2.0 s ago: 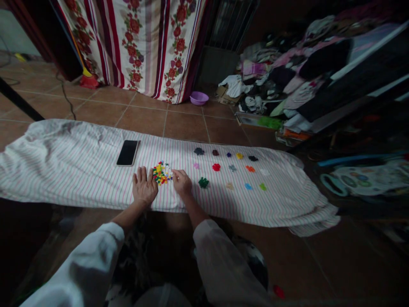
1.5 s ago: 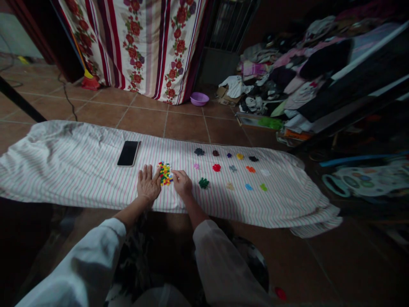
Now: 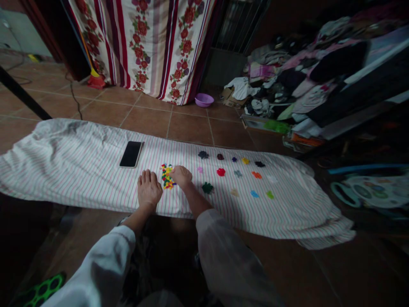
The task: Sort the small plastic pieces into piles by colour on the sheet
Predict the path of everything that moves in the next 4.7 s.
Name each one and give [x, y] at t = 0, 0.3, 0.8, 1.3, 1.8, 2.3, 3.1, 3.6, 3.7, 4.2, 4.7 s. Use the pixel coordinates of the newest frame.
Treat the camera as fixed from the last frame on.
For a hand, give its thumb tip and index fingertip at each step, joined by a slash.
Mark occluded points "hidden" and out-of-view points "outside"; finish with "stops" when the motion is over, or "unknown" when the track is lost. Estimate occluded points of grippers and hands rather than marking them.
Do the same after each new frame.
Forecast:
right hand: [173, 174]/[172, 174] [173, 174]/[172, 174] [173, 173]/[172, 171] [177, 174]/[172, 169] [179, 176]/[176, 172] [195, 178]/[193, 174] [210, 185]/[205, 182] [204, 185]/[201, 184] [204, 185]/[201, 185] [199, 185]/[196, 184] [166, 181]/[163, 181]

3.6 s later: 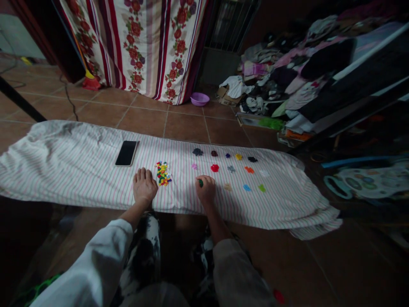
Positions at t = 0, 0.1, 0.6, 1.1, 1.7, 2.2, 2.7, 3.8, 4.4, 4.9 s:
small red plastic piece: hidden hidden hidden hidden hidden hidden [177, 169] [220, 170] [219, 170] hidden
right hand: [198, 180]/[196, 180] [199, 180]/[196, 180] [193, 181]/[191, 179] [162, 177]/[158, 177] [159, 175]/[157, 175] [162, 170]/[160, 170] [176, 170]/[173, 169] [223, 172]/[219, 169] [221, 172]/[218, 168] [219, 171]/[217, 166]

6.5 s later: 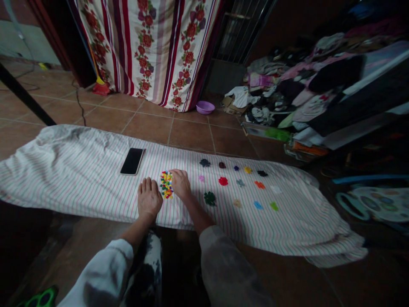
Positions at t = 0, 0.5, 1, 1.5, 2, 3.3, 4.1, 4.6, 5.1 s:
right hand: [174, 177]/[168, 172] [175, 182]/[166, 176] [165, 197]/[167, 181] [169, 184]/[166, 176] [167, 178]/[161, 174] [170, 171]/[169, 171] [195, 185]/[195, 185] [237, 201]/[237, 201] [244, 206]/[242, 206]

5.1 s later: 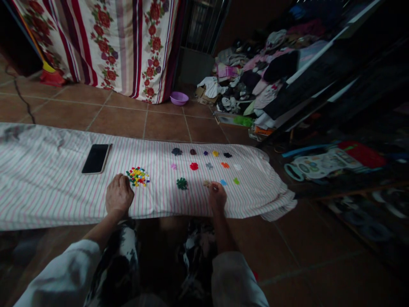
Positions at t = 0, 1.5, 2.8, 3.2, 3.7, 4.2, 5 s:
right hand: [211, 183]/[211, 184] [213, 181]/[212, 176] [153, 179]/[148, 175] [152, 179]/[148, 175] [152, 179]/[149, 177] [154, 177]/[150, 175] [160, 176]/[156, 173]

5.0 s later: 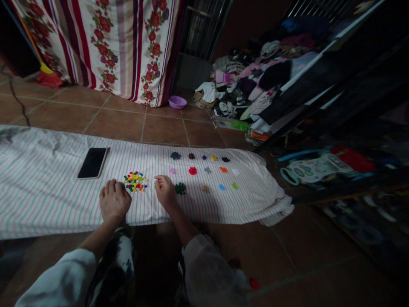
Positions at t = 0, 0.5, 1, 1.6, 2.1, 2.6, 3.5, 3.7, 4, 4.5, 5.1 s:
pile of mixed-colour plastic pieces: [135, 182] [135, 182] [135, 182] [135, 182] [135, 182] [135, 182] [135, 182] [135, 182] [144, 180] [150, 176] [148, 184]
small white plastic piece: [155, 178] [212, 170] [241, 177] [240, 175] hidden hidden hidden hidden hidden hidden hidden
left hand: [124, 190]/[123, 185] [125, 190]/[124, 186] [125, 190]/[124, 186] [124, 189]/[123, 185] [124, 189]/[123, 185] [124, 189]/[123, 185] [130, 189]/[124, 176] [136, 187]/[129, 174] [144, 184]/[143, 171] [151, 182]/[154, 169] [157, 178]/[163, 174]
right hand: [158, 182]/[154, 179] [212, 172]/[210, 169] [238, 177]/[239, 176] [239, 177]/[241, 176] [238, 177]/[240, 175] [242, 176]/[243, 173] [148, 206]/[145, 198] [145, 207]/[143, 200] [143, 206]/[141, 202] [163, 188]/[158, 185] [164, 180]/[162, 170]

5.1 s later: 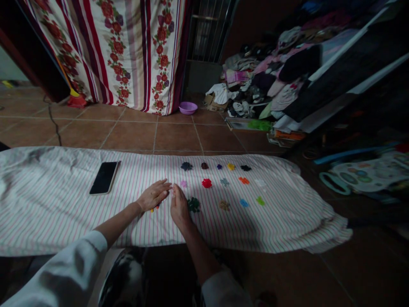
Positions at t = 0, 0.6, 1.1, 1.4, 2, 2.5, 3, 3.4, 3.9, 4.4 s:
pile of mixed-colour plastic pieces: [157, 200] [158, 201] [163, 198] [165, 197] [166, 200] [165, 201] [166, 198] [167, 197] [169, 193] [164, 199]
left hand: [166, 193]/[173, 188] [154, 219]/[149, 197] [165, 210]/[160, 188] [167, 204]/[166, 186] [167, 203]/[170, 187] [168, 203]/[172, 189] [167, 201]/[169, 185] [168, 201]/[167, 186] [167, 198]/[166, 181] [164, 216]/[158, 195]

